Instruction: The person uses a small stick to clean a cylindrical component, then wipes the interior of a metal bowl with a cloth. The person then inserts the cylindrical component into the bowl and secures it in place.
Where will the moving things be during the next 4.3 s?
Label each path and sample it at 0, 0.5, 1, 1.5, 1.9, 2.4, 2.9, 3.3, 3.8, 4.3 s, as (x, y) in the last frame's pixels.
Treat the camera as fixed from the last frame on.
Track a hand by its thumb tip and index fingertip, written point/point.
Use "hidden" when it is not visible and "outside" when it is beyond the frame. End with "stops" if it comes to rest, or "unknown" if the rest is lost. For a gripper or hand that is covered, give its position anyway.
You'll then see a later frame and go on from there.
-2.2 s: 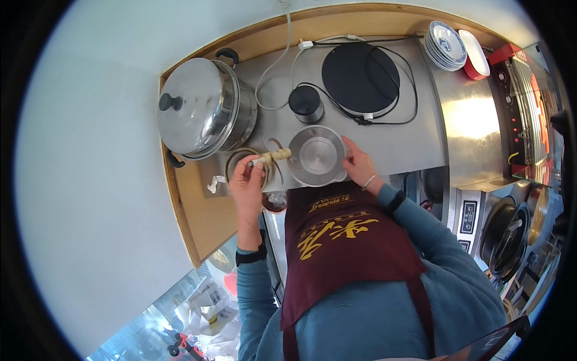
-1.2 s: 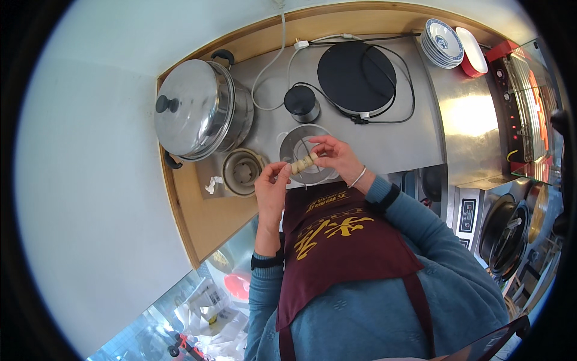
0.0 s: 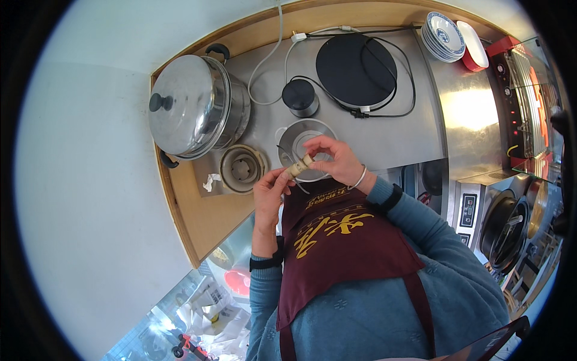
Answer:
cream chopper blade shaft: (298, 168) (297, 173) (295, 175) stops
left hand: (286, 174)/(288, 170) (280, 177)/(289, 182) (290, 185)/(286, 176) (293, 185)/(287, 176) (288, 181)/(285, 175) (289, 183)/(288, 178) (291, 187)/(288, 177) (290, 184)/(288, 177) (286, 181)/(289, 184) (275, 179)/(282, 184)
right hand: (312, 166)/(304, 147) (311, 171)/(301, 155) (308, 169)/(302, 154) (309, 167)/(302, 156) (309, 166)/(304, 160) (310, 168)/(307, 170) (310, 166)/(308, 171) (310, 165)/(309, 170) stops

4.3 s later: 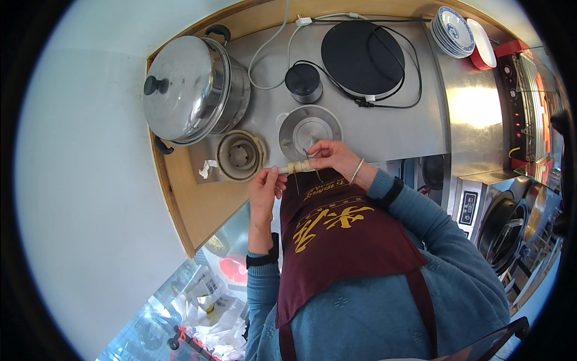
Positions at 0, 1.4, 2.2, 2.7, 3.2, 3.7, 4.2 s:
left hand: (274, 167)/(281, 172) (288, 174)/(289, 168) (279, 166)/(282, 179) stops

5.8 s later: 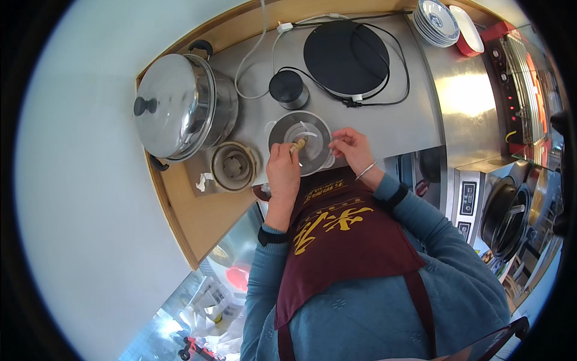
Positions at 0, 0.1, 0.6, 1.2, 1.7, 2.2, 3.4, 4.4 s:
left hand: (294, 152)/(291, 148) (299, 148)/(295, 147) (299, 147)/(296, 142) (298, 148)/(295, 143) (294, 157)/(287, 150) (287, 178)/(285, 174) (294, 169)/(291, 163) (291, 153)/(283, 142)
right hand: (334, 141)/(331, 135) (335, 144)/(332, 138) (331, 148)/(329, 142) (332, 145)/(329, 139) (336, 141)/(334, 135) (335, 138)/(332, 129) (315, 144)/(306, 134) (332, 150)/(329, 141)

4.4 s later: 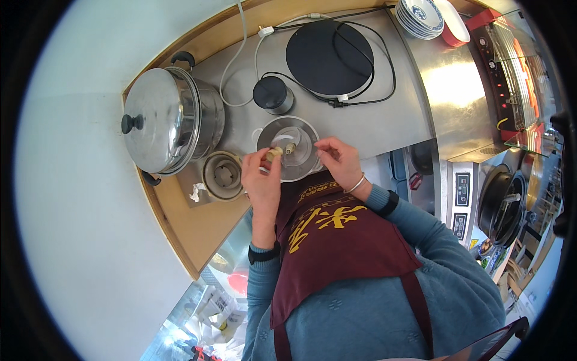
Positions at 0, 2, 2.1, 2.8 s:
cream chopper blade shaft: (281, 151) (292, 147) (293, 149) (287, 150)
left hand: (279, 159)/(270, 149) (296, 154)/(288, 143) (293, 156)/(286, 143) (289, 158)/(281, 147)

